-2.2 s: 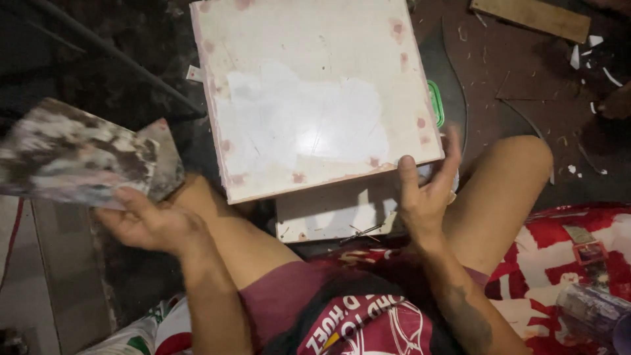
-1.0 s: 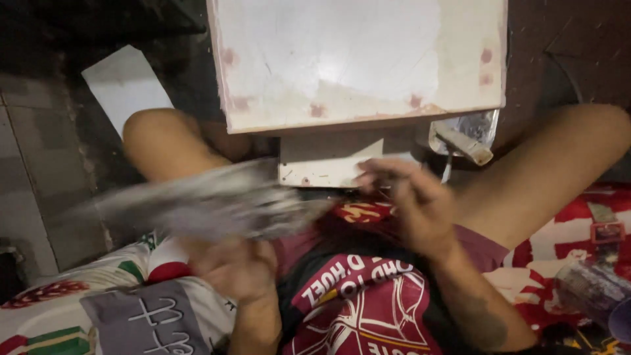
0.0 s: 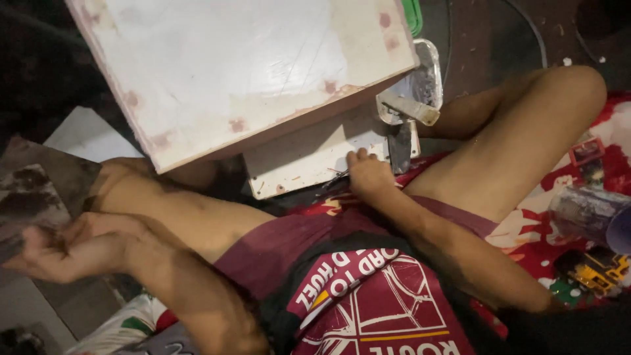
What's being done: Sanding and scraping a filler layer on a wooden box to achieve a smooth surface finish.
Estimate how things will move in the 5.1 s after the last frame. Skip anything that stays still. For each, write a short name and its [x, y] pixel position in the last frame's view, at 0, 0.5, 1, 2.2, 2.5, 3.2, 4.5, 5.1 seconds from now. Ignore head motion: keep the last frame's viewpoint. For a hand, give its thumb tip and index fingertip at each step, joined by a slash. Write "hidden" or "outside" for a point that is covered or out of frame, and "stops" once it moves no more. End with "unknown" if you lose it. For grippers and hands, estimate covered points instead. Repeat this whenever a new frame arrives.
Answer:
large filler-stained metal scraper: [25, 202] [28, 198] [41, 179] outside outside [31, 5] [35, 17] [23, 13]
small gray metal scraper: [64, 173] [96, 160] [89, 151] [12, 167] [111, 83] [175, 32] [181, 43] [174, 40]
folded dark sandpaper: [399, 148] [399, 148] [394, 137] [354, 172] [357, 154] [405, 100] [410, 98] [388, 109]
thin dark metal rod: [337, 179] [319, 157] [311, 141] stops
left hand: [31, 240]/outside [59, 220]/[15, 227] [49, 216]/[14, 212] outside [47, 137]/outside [109, 64]/[38, 37] [112, 70]/[34, 48] [102, 68]/[48, 46]
right hand: [354, 182]/[354, 159] [331, 153]/[335, 155] [362, 156]/[376, 151] [353, 183]/[361, 177] [363, 156]/[366, 147] [418, 88]/[411, 88] [435, 76]/[425, 79] [408, 77]/[412, 82]

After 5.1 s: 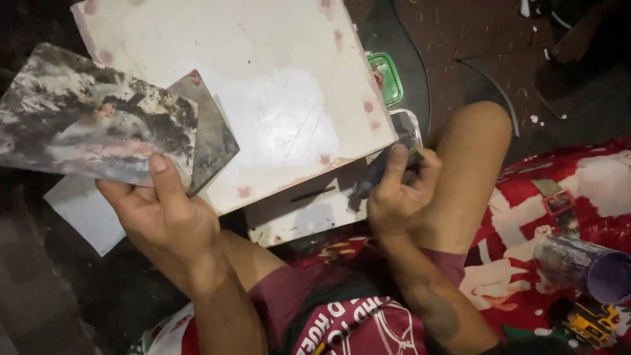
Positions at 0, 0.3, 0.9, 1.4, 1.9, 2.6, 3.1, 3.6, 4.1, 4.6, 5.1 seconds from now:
large filler-stained metal scraper: [99, 120] [96, 117] [84, 108] [78, 109] [74, 121] [62, 137] outside outside outside [10, 339] [297, 223]
small gray metal scraper: [210, 130] [210, 130] [208, 120] [205, 118] [198, 129] [191, 138] [53, 230] [49, 344] [59, 352] [151, 280] [329, 277]
folded dark sandpaper: [385, 173] [348, 203] [371, 190] [361, 173] [404, 177] [265, 219] [291, 200] [293, 206] [212, 260] [317, 265] [366, 259]
left hand: [153, 158]/[110, 141] [152, 158]/[106, 141] [151, 160]/[116, 144] [147, 158]/[103, 141] [144, 164]/[88, 145] [141, 168]/[106, 161] [12, 331]/outside outside outside [97, 344]/[22, 350] [285, 270]/[248, 218]
right hand: [401, 151]/[404, 153] [345, 187]/[337, 193] [365, 174]/[361, 183] [347, 177]/[349, 171] [403, 184]/[405, 175] [261, 216]/[260, 211] [277, 196]/[280, 193] [293, 196]/[300, 195] [201, 259]/[195, 241] [315, 263]/[304, 217] [350, 271]/[330, 268]

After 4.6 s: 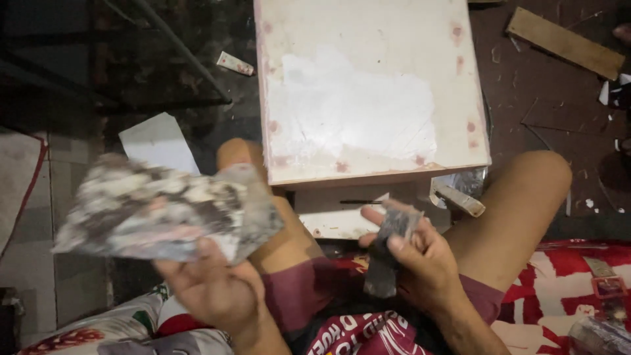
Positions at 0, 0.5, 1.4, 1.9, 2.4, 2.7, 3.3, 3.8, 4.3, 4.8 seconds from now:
large filler-stained metal scraper: [153, 212] [390, 203] [463, 212] [520, 63] [456, 60] [448, 63] [454, 56] [441, 60] [435, 60] [431, 56]
small gray metal scraper: [258, 209] [406, 259] [432, 275] [440, 109] [400, 113] [399, 117] [397, 115] [391, 119] [389, 123] [385, 122]
folded dark sandpaper: [389, 248] [444, 253] [411, 279] [373, 212] [377, 188] [336, 191] [244, 199] [284, 197] [275, 195] [289, 193]
left hand: [208, 243]/[154, 226] [369, 239]/[344, 187] [412, 279]/[411, 271] [384, 210]/[383, 198] [395, 174]/[386, 176] [347, 183]/[343, 184] [250, 186]/[268, 200] [296, 187]/[302, 188] [280, 180]/[288, 180] [293, 177]/[299, 205]
right hand: [394, 244]/[384, 205] [429, 258]/[402, 254] [459, 266]/[455, 247] [496, 102]/[509, 84] [439, 98]/[447, 87] [441, 99]/[449, 89] [438, 98]/[444, 87] [430, 96]/[432, 88] [427, 97]/[428, 88] [423, 95]/[423, 87]

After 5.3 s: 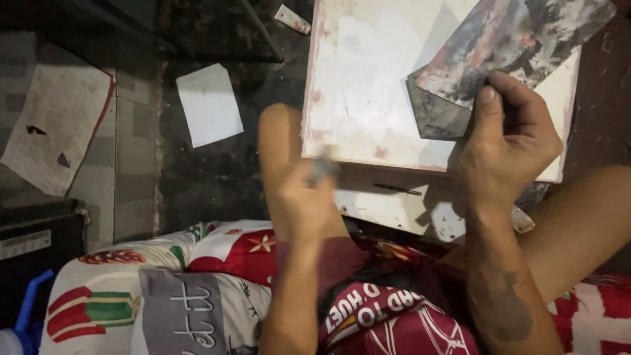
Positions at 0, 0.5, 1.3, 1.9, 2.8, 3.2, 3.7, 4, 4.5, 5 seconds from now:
large filler-stained metal scraper: [513, 44] [502, 49] [518, 40] [554, 49] [538, 49] [529, 50] [511, 52] [522, 46] [535, 35] [586, 33]
small gray metal scraper: [439, 113] [432, 113] [442, 113] [471, 106] [461, 104] [458, 106] [445, 109] [451, 109] [451, 99] [492, 95]
folded dark sandpaper: [321, 170] [346, 176] [301, 187] [398, 250] [370, 136] [365, 147] [378, 153] [384, 153] [341, 110] [446, 225]
left hand: [341, 162]/[343, 181] [348, 165]/[348, 169] [316, 177]/[318, 178] [380, 237]/[391, 235] [354, 145]/[345, 143] [345, 150]/[341, 155] [351, 159]/[349, 150] [356, 158]/[354, 148] [324, 135]/[328, 130] [415, 219]/[423, 209]
right hand: [492, 89]/[494, 78] [487, 91]/[488, 77] [498, 88]/[502, 77] [536, 90]/[548, 74] [520, 84]/[531, 72] [518, 83]/[526, 71] [505, 82]/[511, 68] [506, 83]/[511, 70] [515, 83]/[521, 70] [551, 90]/[565, 75]

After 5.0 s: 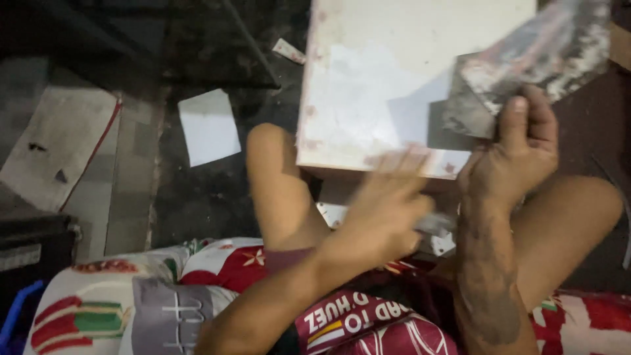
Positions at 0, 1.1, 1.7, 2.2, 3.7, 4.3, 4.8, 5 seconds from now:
large filler-stained metal scraper: [540, 54] [538, 57] [510, 59] [299, 242] [333, 317] [481, 85] [490, 103] [491, 100]
small gray metal scraper: [468, 106] [466, 105] [438, 121] hidden hidden [424, 166] [418, 166] [419, 167]
folded dark sandpaper: [434, 224] hidden [151, 247] [192, 236] [288, 219] [274, 151] [314, 75] outside
left hand: [405, 219]/[412, 210] [290, 198]/[301, 188] [164, 221]/[171, 203] [201, 224]/[202, 219] [321, 239]/[288, 189] [281, 162]/[280, 131] [320, 85]/[305, 62] outside
right hand: [517, 101]/[528, 89] [520, 103]/[531, 88] [491, 107]/[496, 96] [332, 248]/[336, 205] [338, 278]/[339, 268] [449, 62]/[403, 76] [446, 76]/[409, 78] [448, 76]/[411, 77]

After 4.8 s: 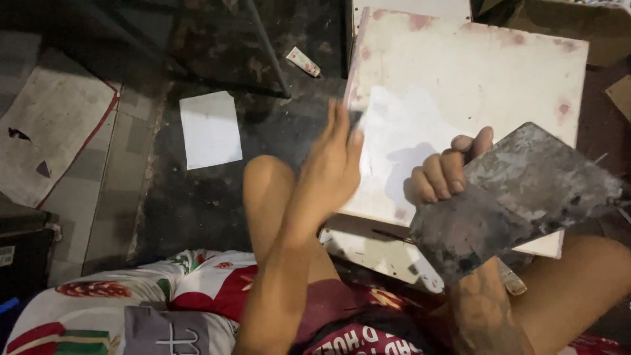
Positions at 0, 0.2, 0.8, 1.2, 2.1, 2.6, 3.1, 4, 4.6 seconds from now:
large filler-stained metal scraper: [542, 182] [541, 178] [547, 176] [542, 165] [338, 273] [163, 306] [136, 302] [487, 280] outside
small gray metal scraper: [456, 232] [455, 231] [459, 228] [461, 222] [333, 265] [254, 291] [241, 279] [342, 311] [389, 308]
folded dark sandpaper: [353, 120] [372, 34] [335, 246] [363, 255] [379, 252] stops
left hand: [358, 131]/[340, 101] [378, 38]/[365, 26] [317, 147]/[312, 124] [370, 263]/[373, 250] [335, 293]/[340, 286] [222, 345]/outside [172, 319]/[167, 295] [303, 292]/[318, 276] [363, 291]/[366, 292]
right hand: [491, 140]/[460, 144] [491, 139]/[460, 142] [491, 138]/[465, 143] [500, 141]/[470, 142] [470, 292]/[470, 275] [334, 319]/[313, 300] [319, 300]/[297, 285] [499, 296]/[521, 275] [398, 335]/[393, 339]

